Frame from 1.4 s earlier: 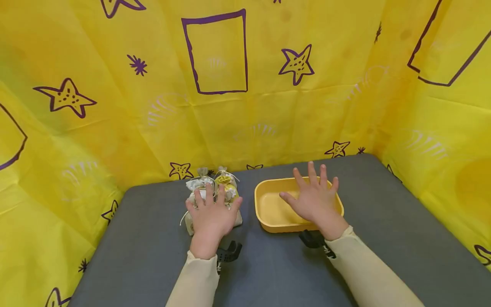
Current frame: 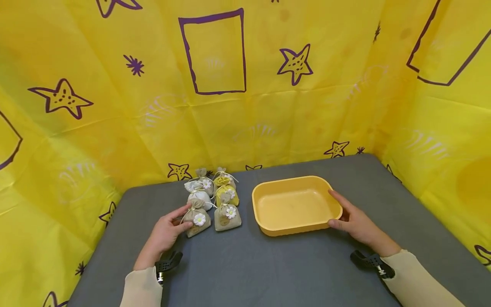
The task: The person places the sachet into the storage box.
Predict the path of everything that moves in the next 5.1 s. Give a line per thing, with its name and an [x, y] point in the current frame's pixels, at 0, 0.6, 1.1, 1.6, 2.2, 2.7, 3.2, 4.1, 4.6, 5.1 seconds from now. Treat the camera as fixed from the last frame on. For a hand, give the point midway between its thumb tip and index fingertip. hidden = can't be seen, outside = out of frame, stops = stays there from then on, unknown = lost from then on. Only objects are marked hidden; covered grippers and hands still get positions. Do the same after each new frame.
tan burlap sachet with white flower: [197, 220] [198, 220] [197, 219] [191, 220] [195, 201] [224, 184] [258, 181] [304, 189] [309, 191] [312, 190]
left hand: [188, 215] [189, 214] [189, 214] [182, 217] [183, 198] [214, 183] [250, 181] [300, 187] [306, 190] [309, 192]

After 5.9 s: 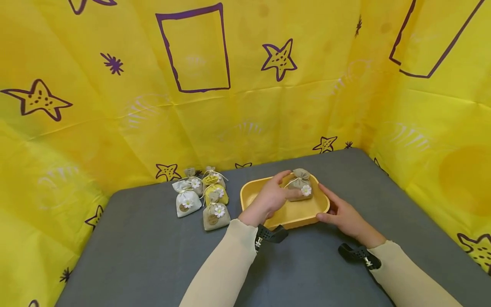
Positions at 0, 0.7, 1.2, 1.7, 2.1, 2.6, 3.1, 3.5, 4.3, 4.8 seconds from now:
left hand: [296, 182] [240, 192] [192, 194] [200, 206] [205, 211] [208, 215] [213, 216] stops

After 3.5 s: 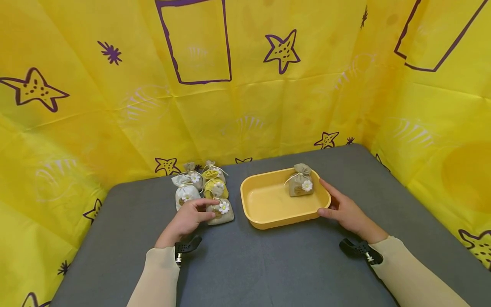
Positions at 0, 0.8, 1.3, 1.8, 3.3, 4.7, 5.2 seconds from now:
tan burlap sachet with white flower: [220, 211] [220, 210] [220, 211] [220, 210] [252, 187] [309, 200] [309, 198]
left hand: [213, 211] [214, 210] [213, 210] [213, 210] [246, 186] [303, 198] [307, 201]

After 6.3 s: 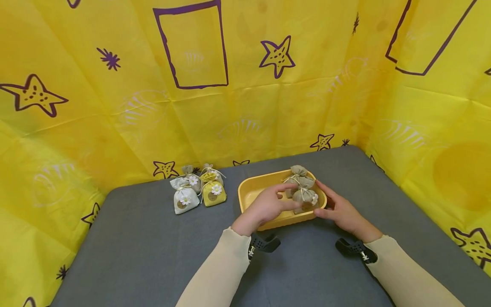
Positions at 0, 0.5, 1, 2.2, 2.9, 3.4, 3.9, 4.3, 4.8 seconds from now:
left hand: [298, 197] [279, 203] [217, 202] [160, 196] [180, 203] [182, 207] [180, 207] [175, 203] [185, 195]

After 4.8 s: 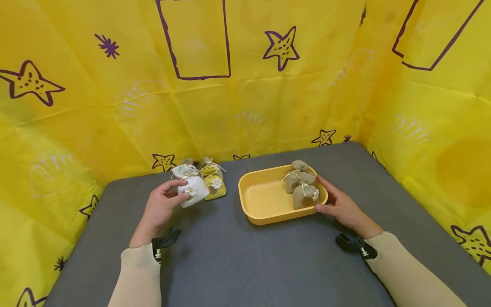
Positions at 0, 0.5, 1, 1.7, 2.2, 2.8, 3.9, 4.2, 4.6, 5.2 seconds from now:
white sachet with white flower: [193, 188] [218, 182] [242, 179] [266, 177] [274, 180] [277, 182] stops
left hand: [185, 189] [213, 183] [236, 181] [261, 181] [270, 182] [273, 185] [273, 185] [264, 189] [241, 199] [196, 194]

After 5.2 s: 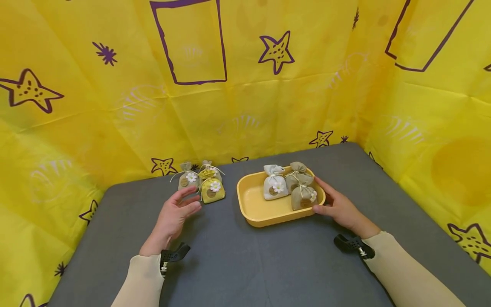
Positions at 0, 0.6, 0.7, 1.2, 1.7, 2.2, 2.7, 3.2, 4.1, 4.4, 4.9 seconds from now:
yellow sachet with white flower: [212, 188] [212, 188] [212, 188] [213, 188] [216, 190] [219, 197] [220, 200] [215, 199] [242, 189] [260, 188] [277, 194]
left hand: [195, 196] [196, 194] [198, 192] [206, 191] [210, 194] [213, 200] [214, 203] [209, 200] [237, 192] [254, 193] [272, 197]

